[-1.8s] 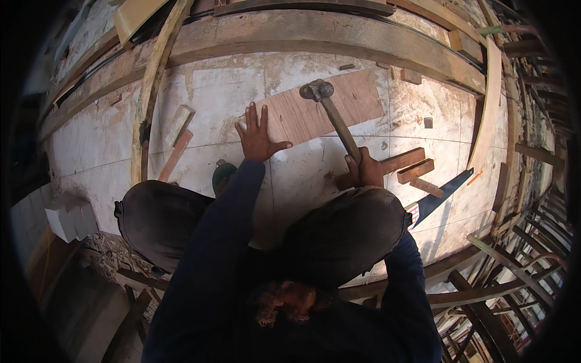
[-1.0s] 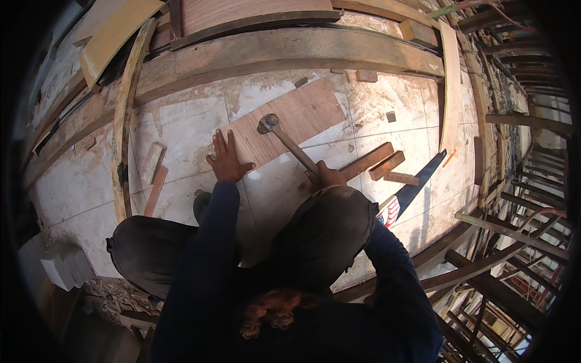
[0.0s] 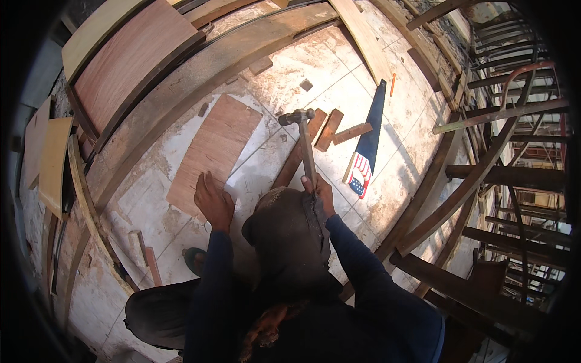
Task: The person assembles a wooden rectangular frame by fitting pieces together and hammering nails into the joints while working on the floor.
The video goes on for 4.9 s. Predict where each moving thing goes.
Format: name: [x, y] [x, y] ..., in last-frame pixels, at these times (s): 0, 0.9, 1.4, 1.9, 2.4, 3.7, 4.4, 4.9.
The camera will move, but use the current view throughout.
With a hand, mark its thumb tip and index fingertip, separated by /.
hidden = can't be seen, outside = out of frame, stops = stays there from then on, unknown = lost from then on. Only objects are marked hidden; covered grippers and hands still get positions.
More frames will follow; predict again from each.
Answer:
hammer with wooden handle: [306, 150] [275, 168] [242, 189] stops
plywood panel with dark wooden frame: [132, 65] [132, 65] [134, 63] [116, 73] [134, 124] [137, 117] [140, 114] [135, 118]
long reddish-brown wooden strip: [296, 152] [284, 77] [350, 167] [344, 166] [281, 87] [209, 82] [209, 82] [199, 84]
left hand: [229, 191]/[212, 174] [295, 132]/[277, 112] [176, 77]/[164, 69] [149, 84]/[137, 83] [182, 166]/[167, 157] [228, 131]/[216, 133] [224, 134]/[216, 137] [221, 133]/[210, 131]
right hand: [303, 179]/[308, 181] [287, 106]/[286, 105] [332, 194]/[339, 193] [329, 186]/[335, 185] [294, 118]/[292, 114] [210, 91]/[220, 103] [210, 91]/[221, 98] [202, 94]/[211, 98]

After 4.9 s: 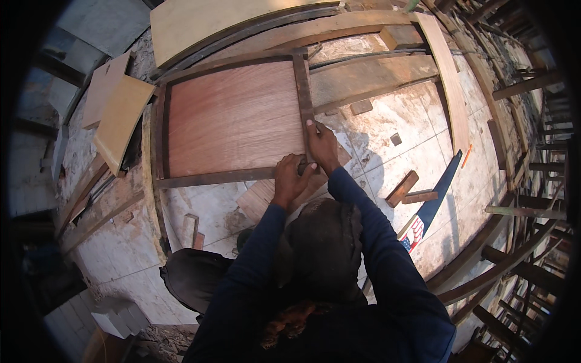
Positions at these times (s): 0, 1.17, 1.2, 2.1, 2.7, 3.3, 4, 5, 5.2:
hammer with wooden handle: [367, 286] [367, 286] [367, 286] [367, 286] hidden hidden [376, 260] [337, 203] [346, 178]
plywood panel with dark wooden frame: [233, 118] [229, 117] [231, 118] [229, 119] [236, 119] [247, 116] [252, 119] [235, 128] [236, 124]
left hand: [316, 166]/[306, 159] [317, 165]/[304, 151] [316, 165]/[304, 151] [314, 164]/[304, 149] [313, 163]/[306, 148] [309, 161]/[302, 148] [310, 137]/[307, 140] [312, 132]/[307, 138] [313, 127]/[308, 133]
right hand: [309, 122]/[313, 125] [312, 125]/[309, 124] [312, 125]/[308, 124] [313, 129]/[320, 112] [316, 130]/[320, 117] [340, 134]/[340, 127] [371, 259]/[377, 261] [343, 204]/[344, 191] [349, 181]/[356, 169]

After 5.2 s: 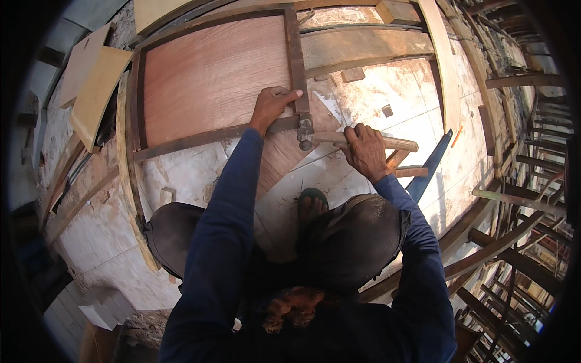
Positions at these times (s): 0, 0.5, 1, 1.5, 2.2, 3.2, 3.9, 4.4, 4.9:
hammer with wooden handle: [343, 139] [344, 111] [329, 100] [303, 101] [347, 102] [331, 94] [315, 50] [301, 9] [296, 18]
plywood panel with dark wooden frame: [218, 80] [218, 79] [218, 80] [210, 85] [215, 81] [215, 77] [204, 78] [209, 82] [205, 84]
long reddish-brown wooden strip: [296, 64] [294, 62] [294, 62] [294, 62] [294, 62] [294, 61] [278, 62] [285, 65] [285, 68]
left hand: [301, 90]/[295, 98] [299, 122]/[284, 100] [288, 134]/[279, 120] [283, 143]/[275, 130] [299, 132]/[282, 109] [299, 116]/[277, 100] [293, 115]/[275, 107] [298, 113]/[282, 105] [284, 109]/[253, 100]
right hand: [339, 148]/[346, 136] [350, 128]/[360, 124] [331, 110]/[346, 112] [316, 119]/[328, 118] [336, 115]/[344, 116] [313, 101]/[319, 103] [305, 48]/[304, 56] [304, 37]/[312, 33] [302, 44]/[314, 42]

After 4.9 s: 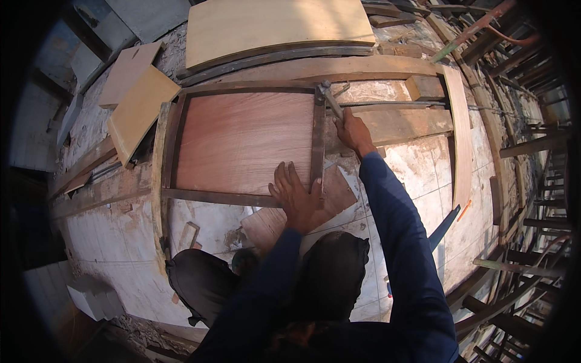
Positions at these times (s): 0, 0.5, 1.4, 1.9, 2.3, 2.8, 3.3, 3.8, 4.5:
hammer with wooden handle: [336, 107] [337, 144] [365, 227] [374, 232] [371, 228] [362, 234] [322, 228] [314, 229] [309, 226]
plywood panel with dark wooden frame: [245, 143] [243, 146] [298, 138] [360, 155] [370, 165] [360, 189] [382, 213] [366, 208] [353, 179]
long reddish-brown wooden strip: [318, 141] [324, 141] [338, 224] [342, 212] [340, 212] [341, 224] [354, 220] stops
left hand: [311, 181]/[285, 169] [246, 185]/[227, 195] [270, 190]/[240, 172] [308, 165]/[284, 127] [312, 177]/[287, 137] [313, 205]/[289, 164] [323, 248]/[302, 209] [312, 243]/[295, 217] [296, 222]/[271, 189]
right hand: [337, 121]/[348, 118] [322, 151]/[344, 144] [350, 226]/[354, 229] [368, 235]/[367, 240] [363, 233]/[362, 238] [347, 240]/[351, 241] [326, 245]/[334, 241] [323, 251]/[331, 247] [321, 249]/[329, 245]

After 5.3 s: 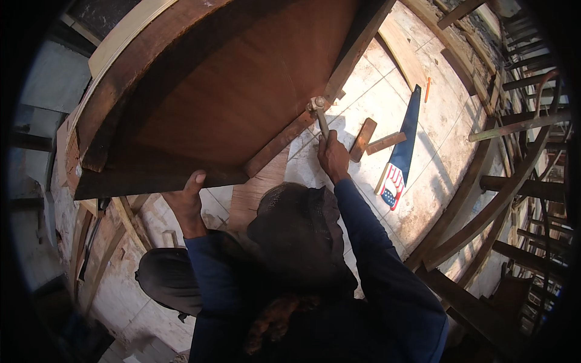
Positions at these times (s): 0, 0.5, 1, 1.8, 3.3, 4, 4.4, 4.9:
hammer with wooden handle: [323, 125] [329, 150] [314, 133] [303, 104] [240, 88] [229, 78] [198, 108] [151, 144]
plywood panel with dark wooden frame: [241, 91] [229, 75] [214, 82] [183, 61] [176, 73] [174, 79] stops
long reddish-brown wooden strip: [280, 142] [271, 143] [282, 136] [219, 127] [215, 111] stops
left hand: [202, 168]/[170, 150] [172, 116]/[172, 109] [166, 112]/[166, 115] [122, 71]/[119, 78] [202, 124]/[197, 115] [211, 126]/[195, 118] [184, 127]/[163, 126] [173, 151]/[163, 148]
right hand: [323, 137]/[330, 139] [332, 152]/[339, 157] [306, 143]/[315, 147] [305, 125]/[312, 112] [267, 99]/[278, 99] [262, 92]/[273, 89] [241, 110]/[251, 105] [201, 140]/[204, 130]

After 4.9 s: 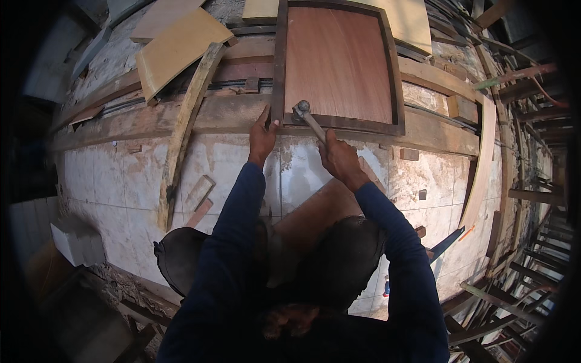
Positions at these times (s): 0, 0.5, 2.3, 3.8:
hammer with wooden handle: [317, 130] [303, 75] [404, 156] [413, 239]
plywood panel with dark wooden frame: [338, 65] [330, 61] [339, 67] [388, 46]
left hand: [281, 121]/[270, 107] [299, 130]/[270, 104] [288, 119]/[271, 106] [287, 21]/[303, 43]
right hand: [321, 143]/[329, 137] [326, 83]/[335, 87] [390, 166]/[399, 163] [405, 62]/[401, 29]

